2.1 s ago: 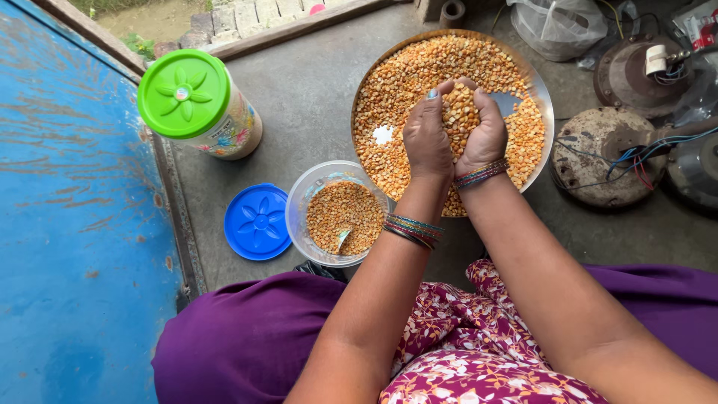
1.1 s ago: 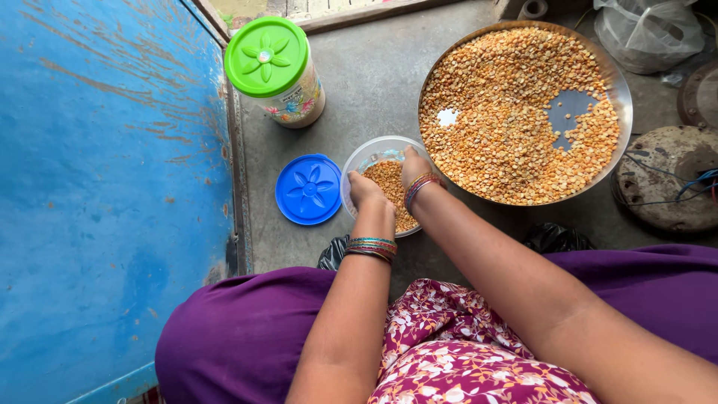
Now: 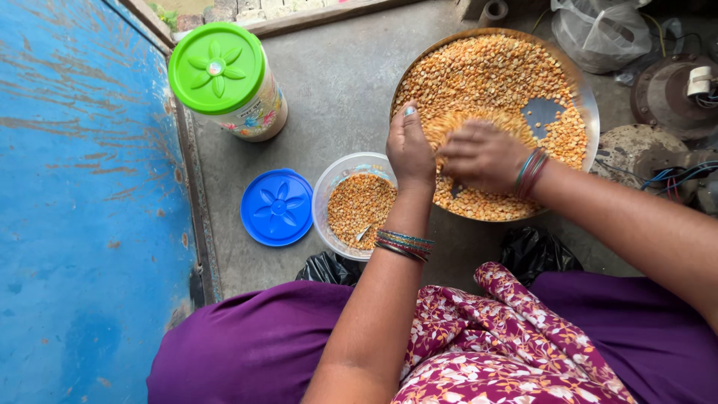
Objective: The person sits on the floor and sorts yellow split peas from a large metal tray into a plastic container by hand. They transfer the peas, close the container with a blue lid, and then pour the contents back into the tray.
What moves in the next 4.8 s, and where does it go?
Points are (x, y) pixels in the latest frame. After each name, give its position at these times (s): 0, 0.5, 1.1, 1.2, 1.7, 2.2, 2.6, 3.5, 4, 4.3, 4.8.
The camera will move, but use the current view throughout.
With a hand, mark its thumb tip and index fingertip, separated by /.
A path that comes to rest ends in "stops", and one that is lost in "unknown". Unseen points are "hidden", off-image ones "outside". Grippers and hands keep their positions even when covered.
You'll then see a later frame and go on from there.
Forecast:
yellow split peas: (477, 126) (489, 125) (499, 119) (501, 123) (515, 121) (429, 144) (346, 197) (476, 123) (475, 128) (480, 127) (487, 123)
left hand: (409, 112)/(413, 102) (456, 114)/(440, 101) (472, 100)/(489, 87) (481, 102)/(497, 90) (499, 98)/(514, 88) (406, 124)/(420, 112) (311, 186)/(333, 179) (431, 125)/(418, 122) (458, 124)/(457, 128) (411, 103)/(409, 105) (422, 103)/(397, 100)
right hand: (456, 175)/(446, 165) (509, 84)/(507, 84) (523, 99)/(509, 85) (524, 103)/(511, 89) (537, 102)/(524, 91) (447, 118)/(430, 109) (366, 160)/(352, 171) (491, 140)/(481, 145) (507, 162)/(473, 160) (493, 205)/(460, 207) (507, 54)/(480, 44)

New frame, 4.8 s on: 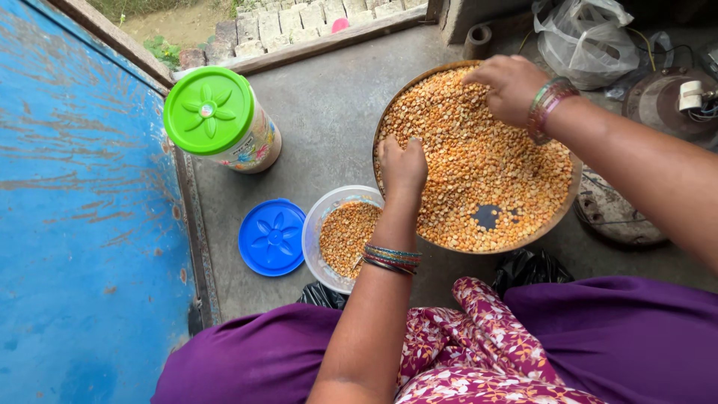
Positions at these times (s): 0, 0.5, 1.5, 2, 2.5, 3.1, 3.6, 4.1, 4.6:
yellow split peas: (477, 155) (475, 155) (476, 159) (491, 159) (484, 138) (460, 149) (339, 220) (479, 155) (478, 161)
left hand: (412, 138)/(389, 134) (426, 142)/(411, 137) (430, 145)/(410, 138) (468, 131)/(452, 116) (470, 115)/(481, 104) (443, 131)/(460, 121) (315, 206)/(335, 204) (338, 180)/(339, 172) (434, 159)/(406, 152)
right hand: (493, 90)/(466, 80) (490, 137)/(459, 139) (482, 114)/(477, 91) (493, 123)/(490, 115) (509, 116)/(492, 108) (483, 126)/(467, 120) (341, 196)/(334, 206) (346, 181)/(340, 190) (526, 120)/(534, 116)

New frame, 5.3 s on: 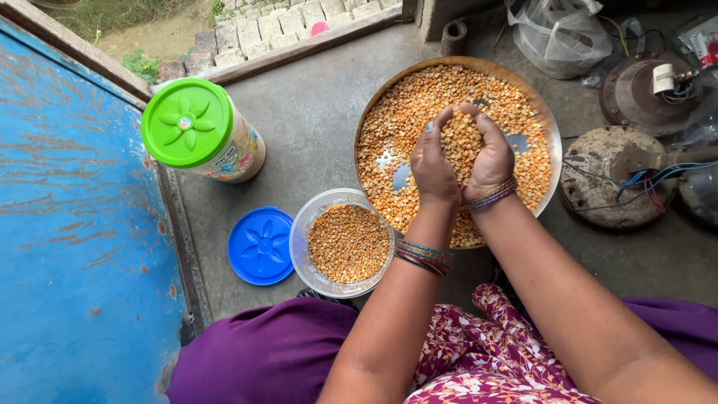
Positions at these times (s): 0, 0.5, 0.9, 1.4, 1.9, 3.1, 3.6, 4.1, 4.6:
yellow split peas: (461, 141) (458, 144) (358, 196) (322, 232) (448, 159) (446, 149) (450, 142) (456, 146) (362, 187)
left hand: (433, 128)/(449, 113) (432, 126)/(448, 113) (328, 185)/(344, 171) (292, 227)/(310, 221) (370, 157)/(368, 156) (421, 137)/(400, 127) (419, 129)/(435, 114) (434, 130)/(447, 120) (327, 186)/(340, 176)
right hand: (484, 121)/(467, 112) (481, 118)/(467, 110) (374, 165)/(360, 161) (327, 203)/(318, 216) (374, 145)/(372, 137) (456, 114)/(450, 110) (472, 122)/(457, 113) (475, 124)/(463, 117) (368, 167)/(355, 165)

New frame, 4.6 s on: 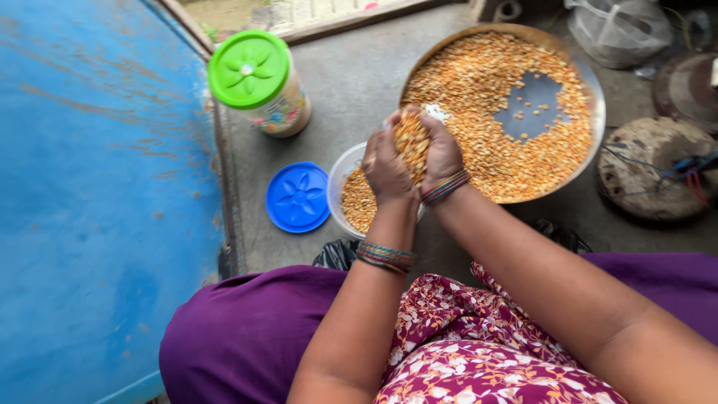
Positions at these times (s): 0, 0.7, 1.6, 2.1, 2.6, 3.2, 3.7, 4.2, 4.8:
yellow split peas: (412, 141) (490, 125) (497, 108) (499, 122) (493, 119) (503, 126) (506, 120) (511, 99) (481, 109)
left hand: (386, 126)/(399, 120) (361, 157)/(372, 159) (409, 104)/(407, 108) (415, 92)/(404, 95) (407, 91)/(406, 94) (420, 90)/(403, 85) (489, 99)/(461, 87) (490, 75)/(505, 65) (452, 84)/(474, 73)
right hand: (424, 116)/(412, 113) (377, 145)/(364, 159) (436, 125)/(433, 118) (460, 66)/(462, 55) (420, 110)/(412, 97) (486, 65)/(490, 50) (502, 81)/(499, 71) (536, 70)/(520, 66) (508, 79)/(493, 75)

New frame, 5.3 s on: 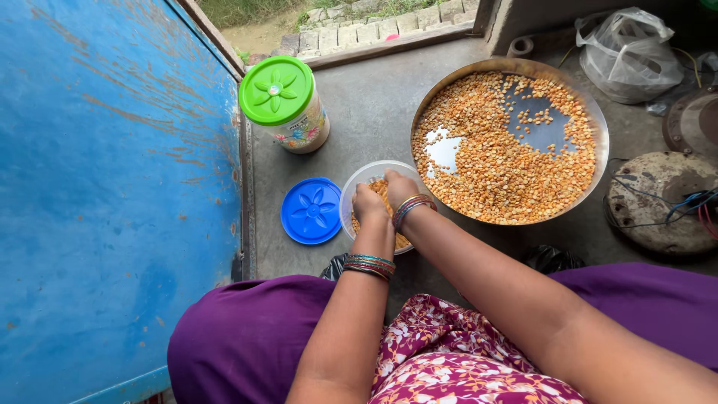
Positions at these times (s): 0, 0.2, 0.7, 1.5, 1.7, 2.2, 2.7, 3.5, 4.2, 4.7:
yellow split peas: (379, 193) (506, 154) (511, 158) (513, 145) (513, 150) (512, 148) (510, 147) (516, 147) (513, 145) (513, 134)
left hand: (358, 183)/(375, 181) (376, 178)/(393, 180) (459, 132)/(467, 135) (454, 131)/(459, 134) (458, 140)/(461, 146) (478, 146)/(475, 152) (478, 142)/(480, 145) (465, 140)/(472, 142) (476, 125)/(458, 120) (495, 118)/(503, 109)
right hand: (389, 171)/(381, 182) (385, 170)/(374, 181) (489, 152)/(482, 157) (489, 209)/(464, 205) (537, 175)/(529, 179) (543, 143)/(534, 141) (519, 142)/(518, 131) (534, 135)/(530, 141) (550, 98)/(557, 96) (532, 115)/(513, 111)

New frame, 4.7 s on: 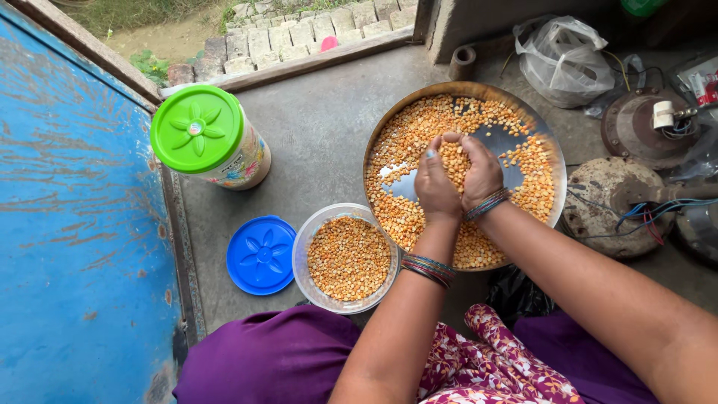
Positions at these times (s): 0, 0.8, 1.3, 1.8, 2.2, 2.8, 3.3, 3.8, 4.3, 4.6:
yellow split peas: (453, 162) (412, 177) (335, 226) (449, 178) (448, 178) (441, 185) (427, 174) (427, 173) (431, 167) (448, 169)
left hand: (431, 151)/(439, 136) (380, 165)/(396, 152) (310, 217)/(335, 214) (378, 172)/(359, 165) (375, 169)/(352, 172) (369, 170)/(367, 169) (362, 165)/(368, 163) (365, 167)/(371, 167) (363, 167)/(372, 167) (388, 158)/(377, 146)
right hand: (469, 140)/(450, 136) (429, 151)/(415, 149) (335, 206)/(323, 220) (453, 121)/(446, 111) (507, 183)/(500, 167) (488, 219)/(454, 216) (439, 210)/(420, 198) (411, 212)/(404, 205) (432, 230)/(421, 219) (462, 132)/(459, 115)

